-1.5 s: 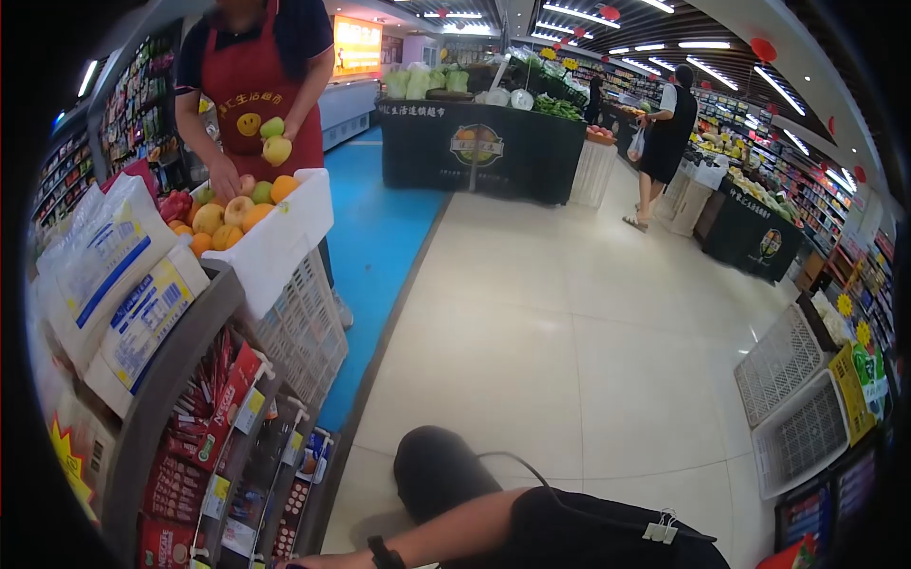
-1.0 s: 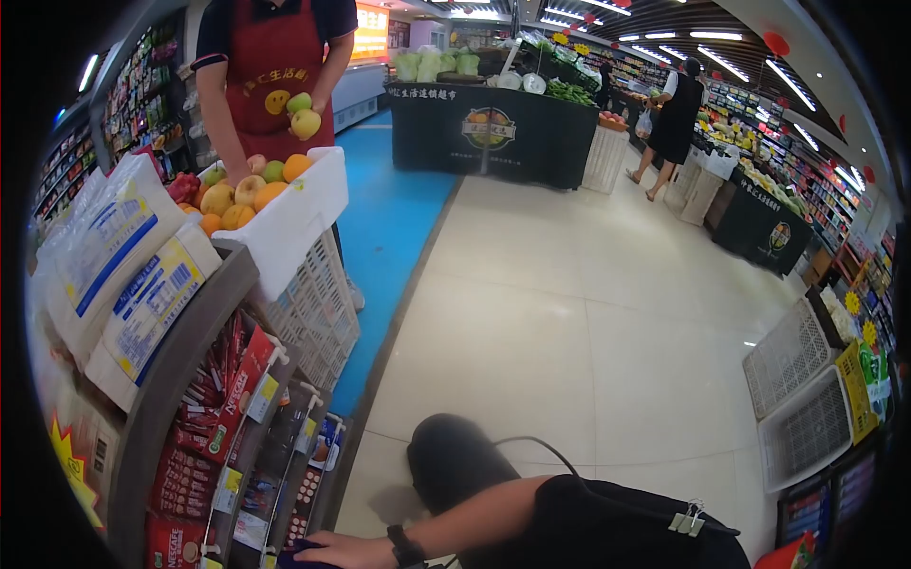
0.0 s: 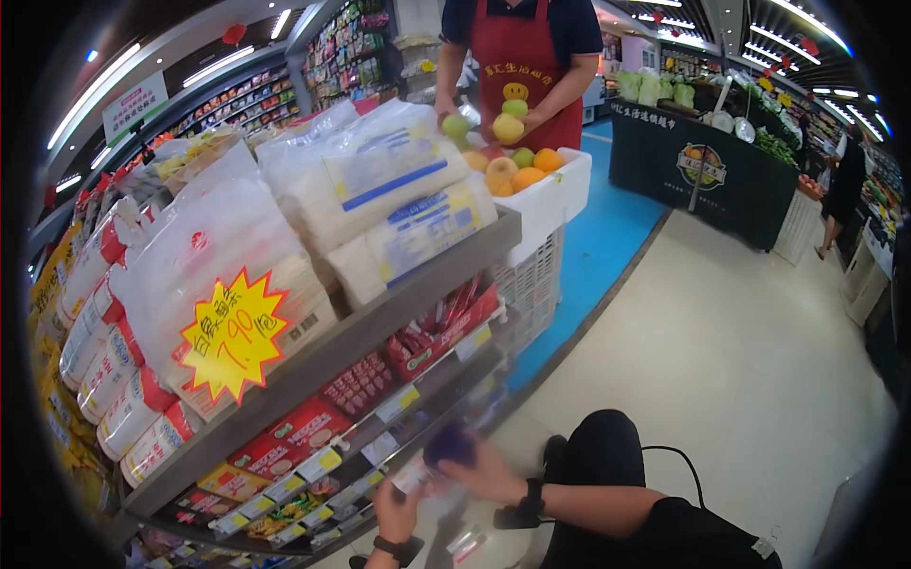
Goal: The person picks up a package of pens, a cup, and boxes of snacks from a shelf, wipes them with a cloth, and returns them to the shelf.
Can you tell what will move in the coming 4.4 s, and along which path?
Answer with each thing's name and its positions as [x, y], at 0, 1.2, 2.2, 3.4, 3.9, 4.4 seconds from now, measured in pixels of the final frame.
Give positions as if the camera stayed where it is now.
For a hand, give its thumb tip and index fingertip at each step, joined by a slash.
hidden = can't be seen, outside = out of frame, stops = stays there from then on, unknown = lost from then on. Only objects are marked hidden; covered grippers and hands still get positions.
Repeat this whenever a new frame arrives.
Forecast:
purple cloth: [450, 445] [381, 542] [405, 507] hidden hidden [392, 506]
white Pocky box: [413, 475] [383, 500] [438, 542] hidden hidden hidden
left hand: [420, 488]/[407, 473] [362, 514]/[394, 493] [381, 513]/[410, 486] unknown
right hand: [441, 465]/[447, 440] [424, 552]/[388, 535] [425, 514]/[391, 487] unknown

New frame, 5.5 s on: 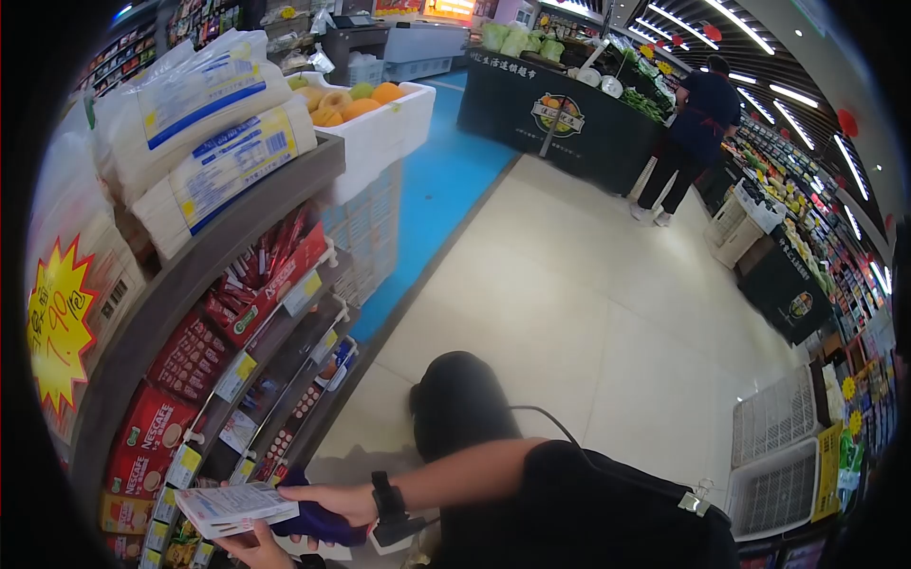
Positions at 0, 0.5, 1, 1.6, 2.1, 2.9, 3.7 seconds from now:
purple cloth: [316, 519] [287, 477] [273, 470] [247, 502] outside outside outside
white Pocky box: [236, 508] [223, 496] [273, 502] [289, 501] [246, 501] [213, 489] hidden
left hand: [248, 514]/[205, 499] [262, 518]/[243, 508] [286, 525]/[265, 497] [293, 520]/[290, 505] outside/[172, 562] unknown
right hand: [282, 485]/[276, 518] [290, 498]/[289, 493] [295, 489]/[277, 452] [293, 470]/[265, 439] [271, 493]/[251, 482] [222, 484]/[199, 471] [213, 503]/[206, 489]

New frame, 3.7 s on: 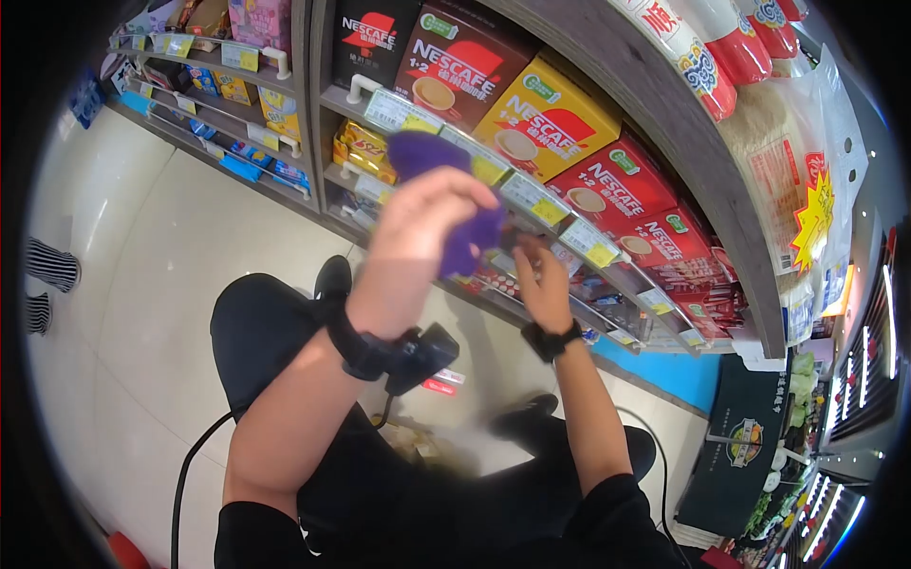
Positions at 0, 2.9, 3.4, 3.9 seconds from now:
white Pocky box: [450, 377] hidden hidden [570, 318]

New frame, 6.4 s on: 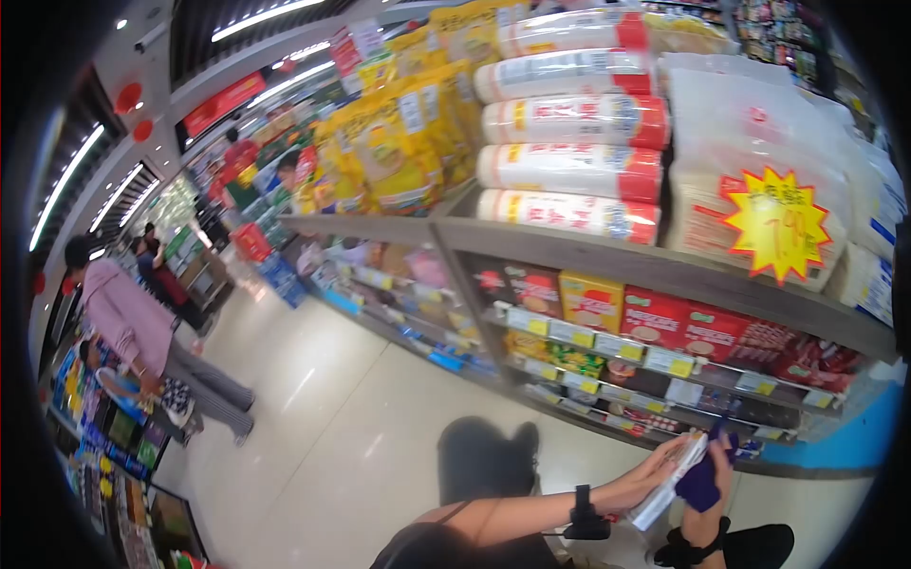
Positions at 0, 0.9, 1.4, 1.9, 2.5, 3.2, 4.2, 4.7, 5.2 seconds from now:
purple cloth: [702, 477] [651, 498] [698, 473] [653, 437] [571, 373] [570, 370] [741, 452] [719, 450] [695, 446]
white Pocky box: [668, 482] [658, 458] [654, 476] [660, 468] [648, 380] hidden hidden hidden hidden
red Pocky box: hidden hidden hidden hidden [568, 492] [568, 492] [607, 514] hidden hidden
left hand: [675, 462]/[684, 435] [663, 468]/[653, 414] [660, 474]/[674, 451] [660, 470]/[666, 451] [565, 367]/[574, 354] [565, 367]/[576, 355] [608, 522]/[617, 509] unknown
right hand: [691, 479]/[710, 444] [679, 471]/[656, 455] [720, 461]/[698, 441] [683, 472]/[690, 457] [660, 390]/[672, 380] [639, 390]/[648, 372] [738, 464]/[740, 444] unknown

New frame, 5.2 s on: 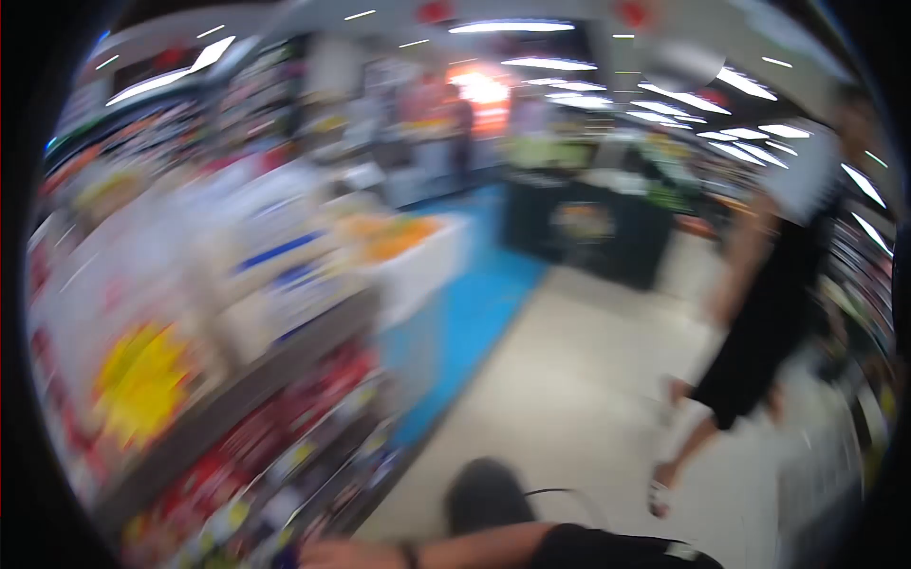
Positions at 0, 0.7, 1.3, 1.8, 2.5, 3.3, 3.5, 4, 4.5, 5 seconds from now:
purple cloth: [288, 556] [284, 564] outside [304, 566] [300, 532] outside [302, 556] outside [308, 552] [303, 533]
red Pocky box: hidden outside outside outside [302, 567] [298, 556] outside [301, 566] outside outside
left hand: outside/[329, 549] outside/[282, 545] outside/[259, 547] outside/[256, 545] outside/[287, 544] outside/[303, 559] outside/[323, 564] outside/[300, 562] outside/[324, 556] outside/[301, 557]
right hand: outside/[308, 568] outside/[291, 567] outside outside/[295, 555] [317, 560]/[288, 527] outside outside/[292, 553] outside [326, 566]/[297, 548] [313, 551]/[293, 525]

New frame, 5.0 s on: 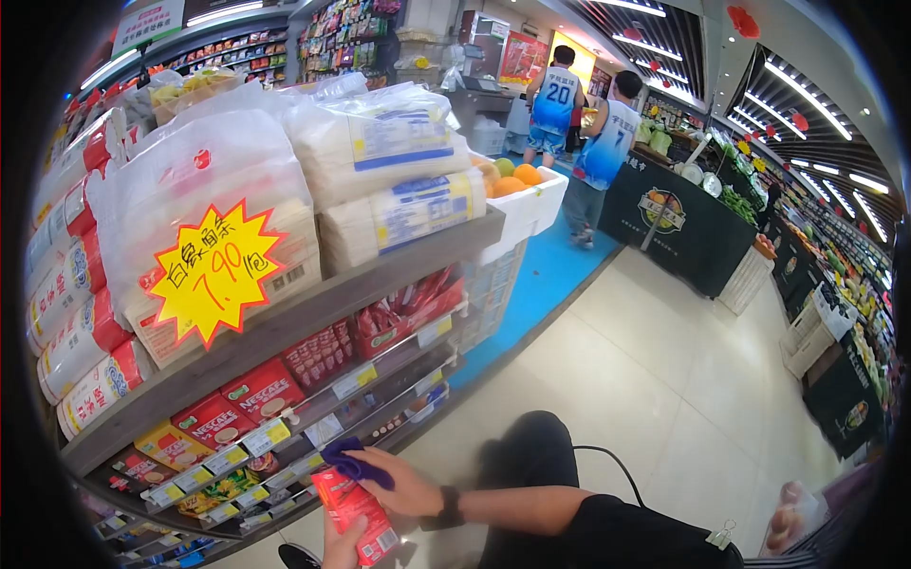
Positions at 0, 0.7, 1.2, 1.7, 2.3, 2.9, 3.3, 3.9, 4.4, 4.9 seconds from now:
purple cloth: [356, 462] [370, 487] [376, 506] [378, 493] [366, 502] [357, 473] [365, 506] [361, 505] [362, 498] [345, 516]
red Pocky box: [354, 515] [322, 490] [326, 500] [318, 487] [331, 499] [305, 499] [302, 497] [303, 496] [297, 499] [287, 498]
left hand: [357, 512]/[342, 487] [342, 505]/[329, 487] [344, 505]/[332, 489] [301, 505]/[317, 477] [312, 493]/[319, 471] [323, 515]/[310, 475] [322, 503]/[320, 483] [301, 505]/[331, 479] [292, 506]/[326, 478] [281, 505]/[316, 485]
right hand: [361, 483]/[347, 451] [365, 471]/[346, 472] [365, 491]/[348, 491] [376, 475]/[348, 477] [368, 552]/[353, 514] [361, 485]/[342, 476] [349, 517]/[342, 494] [357, 537]/[342, 464] [355, 513]/[357, 489] [366, 539]/[346, 512]

